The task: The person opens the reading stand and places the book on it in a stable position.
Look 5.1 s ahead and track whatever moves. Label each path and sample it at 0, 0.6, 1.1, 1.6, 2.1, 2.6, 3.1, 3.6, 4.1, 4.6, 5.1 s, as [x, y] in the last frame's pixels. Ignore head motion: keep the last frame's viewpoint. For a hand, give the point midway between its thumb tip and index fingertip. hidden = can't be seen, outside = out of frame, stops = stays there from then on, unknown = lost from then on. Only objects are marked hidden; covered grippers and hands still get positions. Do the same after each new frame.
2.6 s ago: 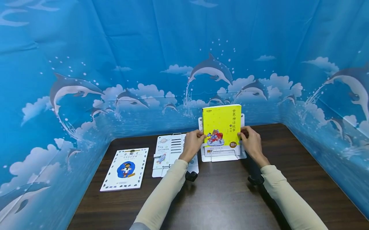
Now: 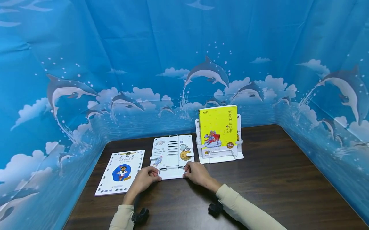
white folding reading stand with space cartoons: [172, 156] [173, 156] [173, 156] [172, 156] [173, 156] [172, 155] [171, 153] [170, 149] [169, 149] [168, 151] [168, 152]
left hand: [155, 176] [155, 176] [153, 174] [146, 158] [147, 155] [146, 155] [145, 152] [143, 151] [141, 151] [141, 150] [142, 145]
right hand: [180, 174] [182, 174] [183, 170] [190, 158] [189, 158] [188, 158] [188, 157] [187, 156] [186, 145] [185, 138] [184, 140]

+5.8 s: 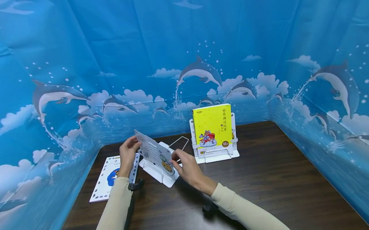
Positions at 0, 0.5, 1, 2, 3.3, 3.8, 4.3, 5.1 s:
white folding reading stand with space cartoons: [155, 156] [150, 155] [147, 153] [147, 152] [151, 158] [154, 157] [161, 148] [165, 143]
left hand: [134, 139] [136, 133] [139, 129] [139, 149] [140, 159] [136, 158] [134, 146] [137, 134]
right hand: [166, 160] [150, 166] [141, 167] [142, 167] [154, 126] [162, 126] [172, 124] [177, 125]

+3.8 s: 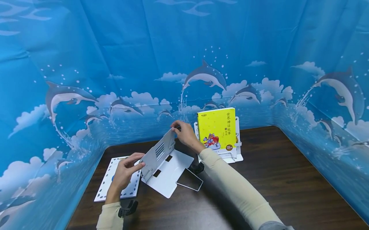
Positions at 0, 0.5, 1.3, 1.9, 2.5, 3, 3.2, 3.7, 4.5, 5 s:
white folding reading stand with space cartoons: [159, 158] [166, 149] [169, 145] [169, 144] [169, 145] stops
left hand: [141, 159] [139, 146] [142, 136] [142, 136] [143, 136] stops
right hand: [167, 128] [177, 127] [182, 128] [165, 165] [170, 191] [170, 191] [168, 187] [166, 169] [174, 160] [175, 159]

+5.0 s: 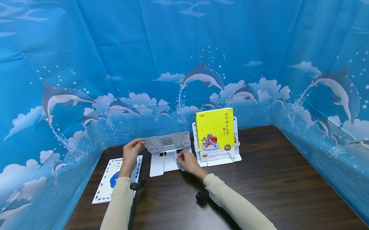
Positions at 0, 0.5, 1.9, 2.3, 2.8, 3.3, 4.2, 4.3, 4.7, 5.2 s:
left hand: [140, 140] [140, 143] [140, 144] [139, 145] [139, 148] [143, 155] [164, 164] [166, 164] [173, 161] [167, 157]
right hand: [173, 159] [174, 159] [183, 137] [183, 137] [181, 134] [178, 129] [168, 124] [166, 124] [159, 126] [160, 127]

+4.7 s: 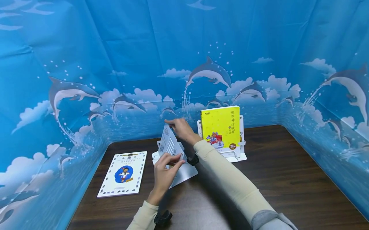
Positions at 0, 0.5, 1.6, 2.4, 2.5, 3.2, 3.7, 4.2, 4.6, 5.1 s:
left hand: [178, 159] [172, 155] [156, 132] [156, 133] [155, 134] [149, 138] [150, 141] stops
right hand: [163, 123] [165, 124] [178, 156] [177, 156] [178, 154] [187, 134] [188, 129] [187, 128] stops

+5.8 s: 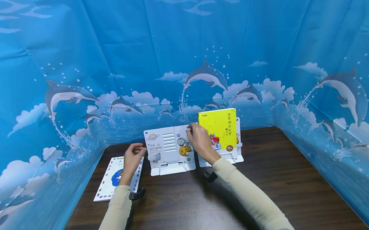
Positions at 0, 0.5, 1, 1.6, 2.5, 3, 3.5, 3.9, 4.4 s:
white book with blue oval illustration: [119, 178] [119, 178] [119, 178] [121, 177] [122, 178] [123, 174] [124, 168] [125, 165] [134, 156]
left hand: [139, 146] [127, 157] [111, 168] [101, 179] [102, 179] [103, 174] [107, 169] [107, 164] [116, 155]
right hand: [182, 130] [161, 157] [145, 174] [137, 179] [136, 180] [137, 177] [141, 172] [142, 167] [151, 158]

